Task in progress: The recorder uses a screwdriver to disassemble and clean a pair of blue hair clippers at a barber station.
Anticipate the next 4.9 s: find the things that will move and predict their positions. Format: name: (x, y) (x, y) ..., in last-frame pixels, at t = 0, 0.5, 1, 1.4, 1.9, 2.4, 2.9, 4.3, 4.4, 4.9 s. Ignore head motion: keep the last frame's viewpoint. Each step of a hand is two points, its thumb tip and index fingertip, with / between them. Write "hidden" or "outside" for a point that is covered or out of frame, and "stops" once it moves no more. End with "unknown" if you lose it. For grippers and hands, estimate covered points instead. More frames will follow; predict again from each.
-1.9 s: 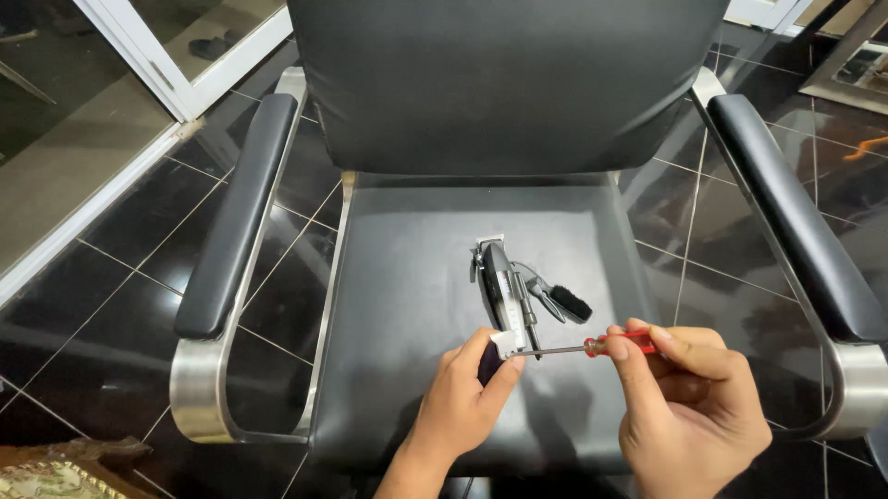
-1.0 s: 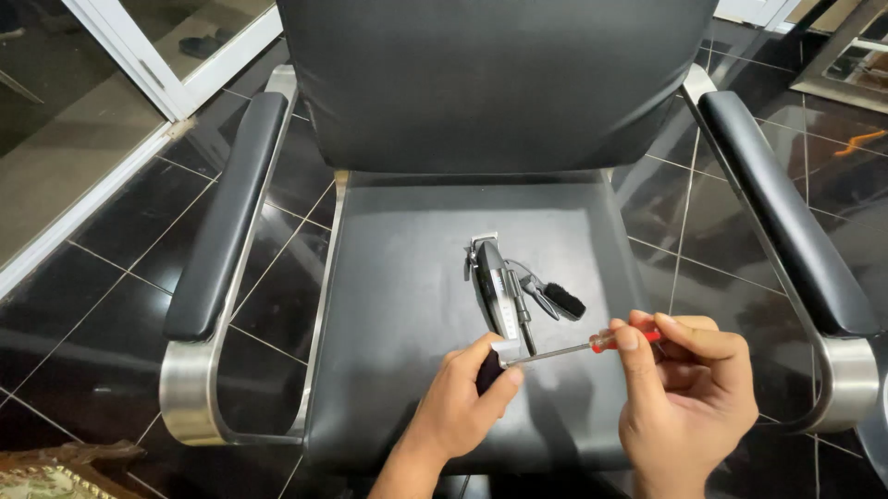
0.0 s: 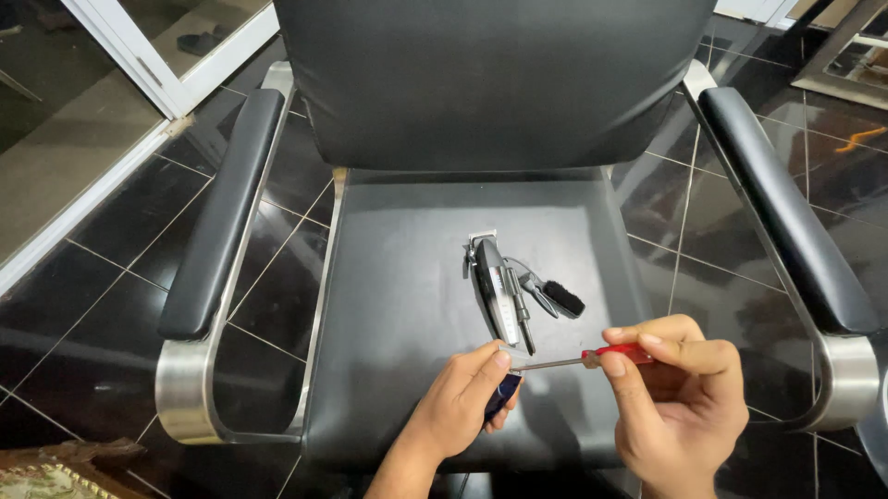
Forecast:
red-handled screwdriver: (590, 359) (586, 353) (579, 346) (575, 346) (571, 343) (575, 339) (573, 344) (576, 349) (576, 348) (573, 342)
right hand: (608, 353)/(646, 344) (618, 355)/(629, 335) (600, 345)/(625, 319) (601, 350)/(624, 321) (601, 348)/(619, 320) (601, 343)/(624, 312) (597, 344)/(616, 316) (602, 348)/(625, 328) (602, 347)/(624, 327) (614, 343)/(641, 314)

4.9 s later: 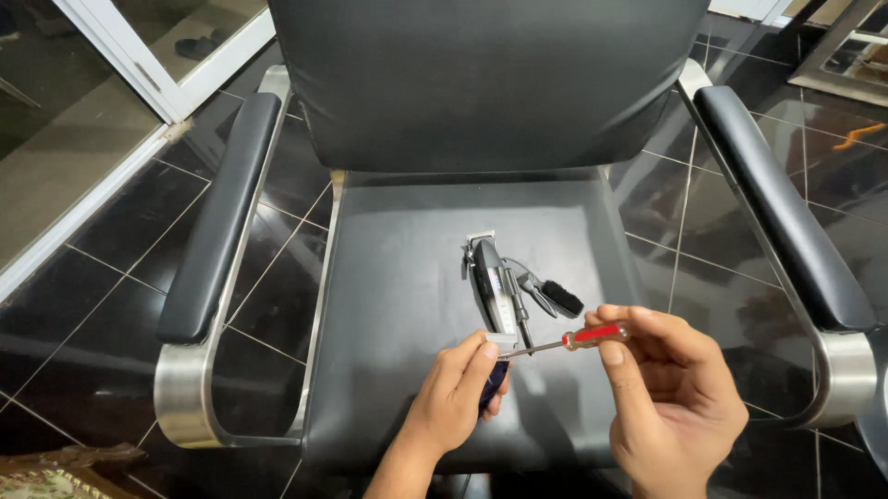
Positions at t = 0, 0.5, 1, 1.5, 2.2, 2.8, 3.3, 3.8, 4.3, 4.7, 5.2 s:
right hand: (610, 341)/(636, 312) (607, 342)/(616, 324) (598, 351)/(618, 334) (592, 360)/(621, 345) (598, 358)/(610, 333) (604, 347)/(615, 324) (593, 352)/(617, 328) (589, 357)/(613, 341) (584, 357)/(621, 323) (603, 345)/(621, 318) (603, 346)/(616, 322)

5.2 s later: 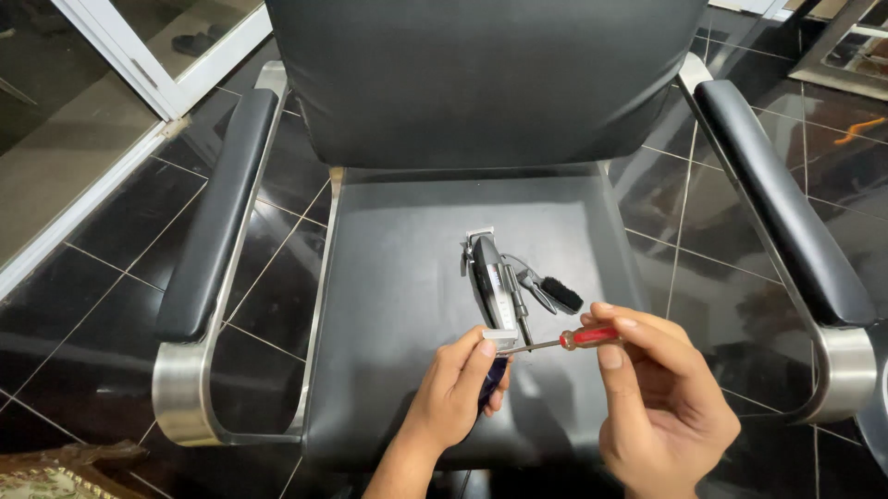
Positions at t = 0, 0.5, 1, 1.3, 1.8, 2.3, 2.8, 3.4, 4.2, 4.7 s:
red-handled screwdriver: (566, 340) (567, 341) (570, 340) (566, 345) (568, 342) (565, 347) (565, 343) (569, 345) (580, 364) (580, 347)
right hand: (605, 343)/(618, 319) (612, 341)/(633, 316) (608, 342)/(625, 316) (590, 350)/(616, 321) (602, 341)/(612, 325) (581, 358)/(615, 319) (596, 351)/(617, 318) (599, 344)/(615, 330) (593, 338)/(609, 304) (571, 334)/(626, 302)

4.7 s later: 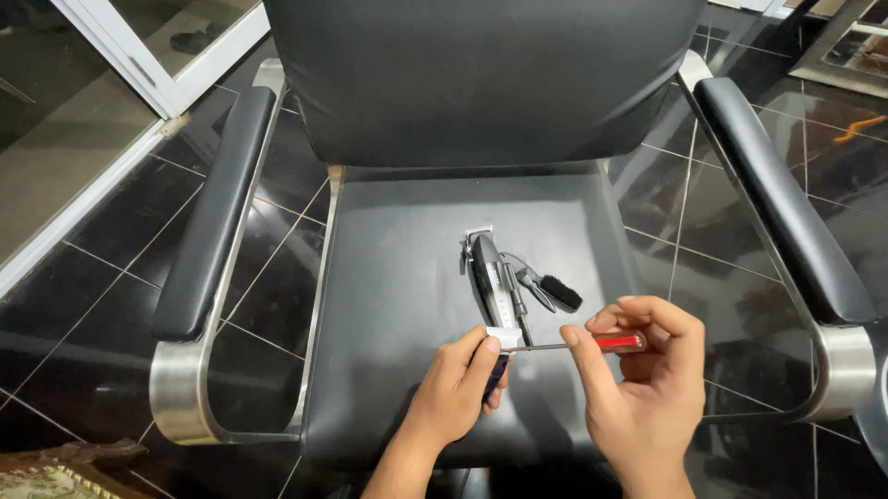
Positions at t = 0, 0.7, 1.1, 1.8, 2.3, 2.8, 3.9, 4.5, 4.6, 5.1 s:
blue hair clipper: (495, 374) (497, 374) (492, 376) (487, 380) (467, 378) (436, 364) (449, 391) (439, 367) (442, 365) (433, 339)
red-handled screwdriver: (580, 344) (577, 339) (598, 337) (562, 335) (558, 358) hidden hidden (461, 328) (467, 328) (529, 367)
silver clipper blade: (504, 335) (505, 336) (500, 335) (490, 323) (465, 318) (565, 364) stops
left hand: (496, 335)/(502, 368) (494, 335)/(502, 370) (488, 333)/(505, 362) (480, 323)/(506, 350) (459, 321)/(484, 344) (443, 311)/(471, 329) (463, 343)/(472, 349) (459, 332)/(439, 322) (463, 334)/(440, 318) (608, 444)/(594, 392)
right hand: (570, 331)/(625, 299) (591, 342)/(602, 282) (619, 336)/(637, 296) (549, 325)/(553, 305) (551, 343)/(548, 337) (545, 359)/(564, 335) (506, 379)/(530, 336) (491, 362)/(493, 349) (497, 369)/(497, 340) (642, 474)/(641, 465)

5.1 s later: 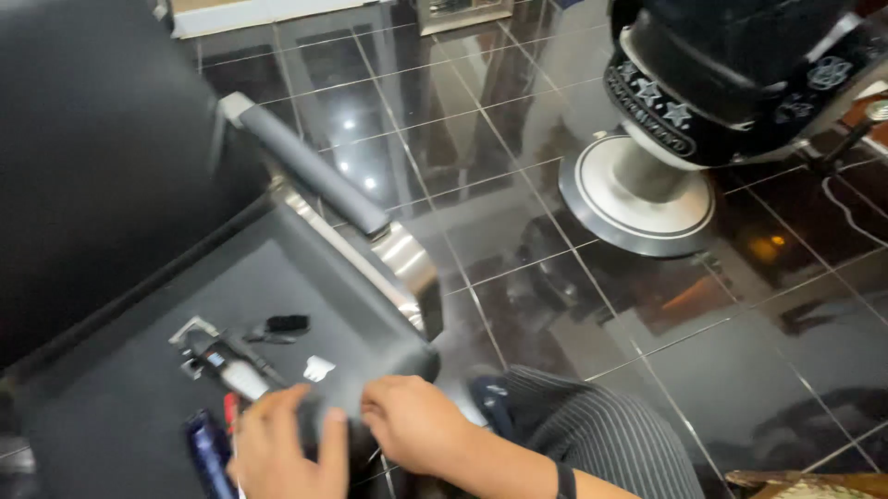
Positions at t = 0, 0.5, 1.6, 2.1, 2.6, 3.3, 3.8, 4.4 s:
blue hair clipper: (211, 457) (211, 457) (211, 457) (211, 457) (211, 457) (278, 427) (296, 405) (304, 410)
silver clipper blade: (318, 369) (318, 369) (318, 369) (318, 369) (318, 369) (347, 354) (368, 344) (375, 347)
left hand: (340, 415)/(301, 388) (572, 358)/(569, 344) (556, 348)/(548, 345) (564, 353)/(556, 343) (474, 367)/(471, 358) (250, 442)/(209, 445) (278, 435)/(231, 427) (285, 433)/(239, 420)
right hand: (366, 420)/(368, 411) (548, 306)/(545, 309) (554, 296)/(553, 292) (536, 283)/(534, 285) (525, 302)/(518, 300) (335, 355)/(341, 342) (344, 367)/(353, 342) (309, 407)/(300, 396)

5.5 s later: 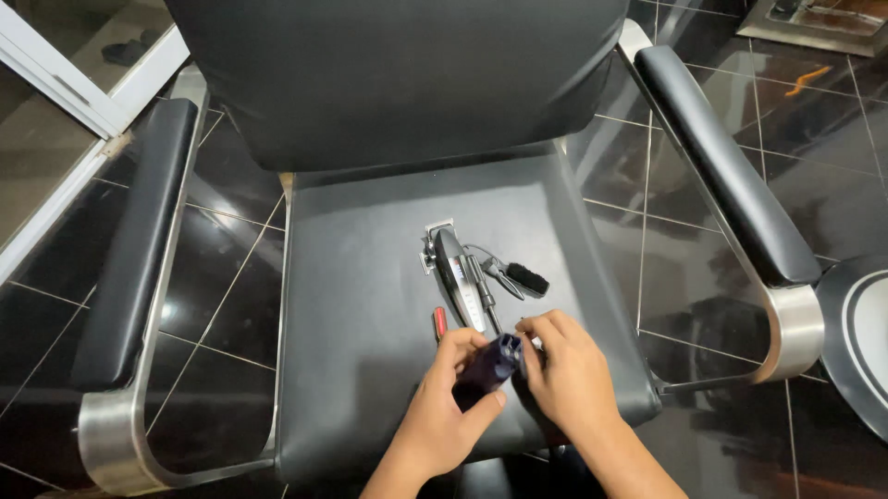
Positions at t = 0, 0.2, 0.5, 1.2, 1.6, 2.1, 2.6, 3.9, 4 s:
blue hair clipper: (487, 370) (477, 388) (461, 414) (489, 430) (513, 472) (486, 451) (466, 423) (523, 492) outside
small black clipper part: hidden hidden hidden hidden hidden hidden hidden (594, 389) (624, 437)
left hand: (500, 394)/(484, 344) (490, 415)/(478, 359) (465, 446)/(457, 387) (493, 461)/(487, 405) outside/(521, 453) (499, 488)/(480, 434) (483, 456)/(460, 405) outside/(530, 474) outside/(552, 490)
right hand: (525, 338)/(527, 330) (503, 378)/(490, 354) (488, 438)/(491, 375) (520, 445)/(512, 419) (512, 440)/(513, 420) (505, 410)/(511, 394) (525, 385)/(520, 354) (616, 413)/(618, 401) (648, 457)/(642, 442)

